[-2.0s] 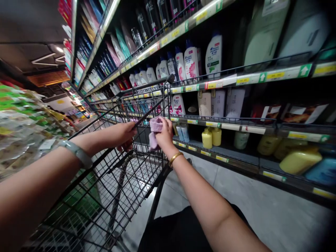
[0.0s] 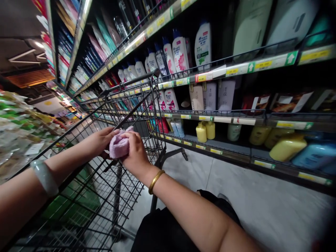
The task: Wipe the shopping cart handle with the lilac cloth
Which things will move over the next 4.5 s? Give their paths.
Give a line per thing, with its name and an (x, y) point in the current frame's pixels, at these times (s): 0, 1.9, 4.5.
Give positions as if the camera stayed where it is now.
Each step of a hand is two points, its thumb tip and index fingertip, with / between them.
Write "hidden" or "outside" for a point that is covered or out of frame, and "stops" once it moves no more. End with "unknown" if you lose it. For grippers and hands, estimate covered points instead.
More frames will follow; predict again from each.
black wire shopping cart: (97, 172) (94, 187) (94, 173)
left hand: (124, 131)/(121, 134) (126, 129)/(129, 132) (109, 147)/(106, 149)

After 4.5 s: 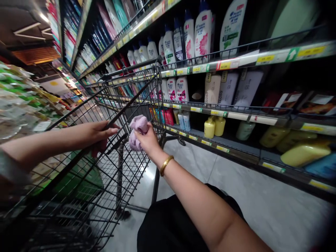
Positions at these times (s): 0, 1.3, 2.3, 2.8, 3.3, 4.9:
lilac cloth: hidden (121, 134) (132, 133) (144, 143) hidden (154, 131)
black wire shopping cart: (102, 154) hidden (97, 150) (95, 152) (100, 154) (108, 149)

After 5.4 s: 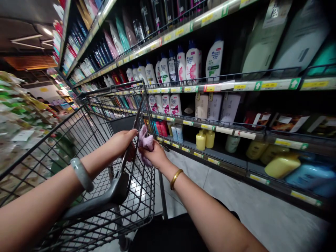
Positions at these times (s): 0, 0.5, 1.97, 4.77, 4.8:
lilac cloth: (145, 143) (146, 142) (148, 159) hidden hidden
black wire shopping cart: (102, 165) (102, 163) hidden (124, 158) (124, 158)
right hand: (137, 149)/(142, 141) (139, 144)/(142, 140) (144, 159)/(146, 154) unknown

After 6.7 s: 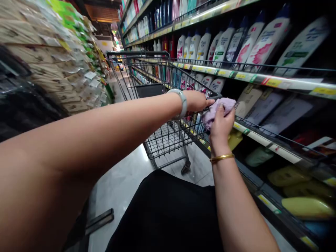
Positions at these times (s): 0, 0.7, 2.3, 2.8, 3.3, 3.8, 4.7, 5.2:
lilac cloth: (216, 111) (211, 112) hidden (233, 106) (233, 111) (232, 116) (222, 136) (216, 109)
black wire shopping cart: (160, 109) (164, 108) (156, 96) (158, 97) (166, 101) (151, 96) (137, 100) (128, 97)
left hand: (221, 100)/(199, 107) (181, 111)/(162, 123) (215, 112)/(198, 116) (229, 130)/(212, 119) (226, 127)/(208, 129) (229, 126)/(210, 127) stops
right hand: (221, 105)/(221, 102) (214, 109)/(215, 105) unknown

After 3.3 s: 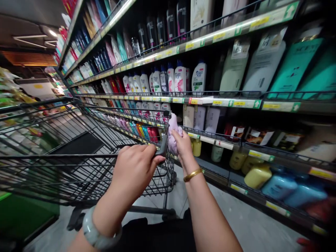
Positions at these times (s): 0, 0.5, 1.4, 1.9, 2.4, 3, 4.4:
lilac cloth: (173, 134) (173, 139) (171, 159) (155, 141) (152, 132) (154, 140) (151, 149)
black wire shopping cart: (94, 157) (75, 160) (58, 169) (46, 169) (48, 169) (42, 164) (29, 166)
left hand: (163, 155)/(151, 162) (163, 155)/(152, 160) (162, 157)/(153, 158) (161, 157)/(153, 158) (159, 159)/(151, 161) (158, 161)/(150, 162) (151, 174)/(142, 178)

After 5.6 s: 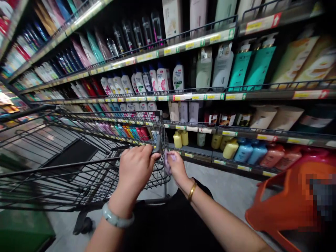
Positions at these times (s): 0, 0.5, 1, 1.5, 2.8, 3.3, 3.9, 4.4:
lilac cloth: (167, 161) (167, 163) (166, 160) (169, 155) (165, 155) (168, 149) (163, 135) (158, 133)
black wire shopping cart: (92, 160) (97, 158) (99, 160) (86, 163) (76, 164) (81, 164) (77, 171) (70, 177)
left hand: (158, 153)/(149, 158) (156, 152)/(147, 159) (158, 145)/(150, 151) (164, 141)/(157, 145) (136, 143)/(124, 154) (142, 139)/(129, 152) stops
right hand: (166, 154)/(163, 153) (167, 158)/(165, 157) (167, 156)/(165, 154) (170, 149)/(169, 148) (168, 148)/(167, 147) (169, 143)/(169, 141) (165, 134)/(164, 133) (159, 136)/(156, 135)

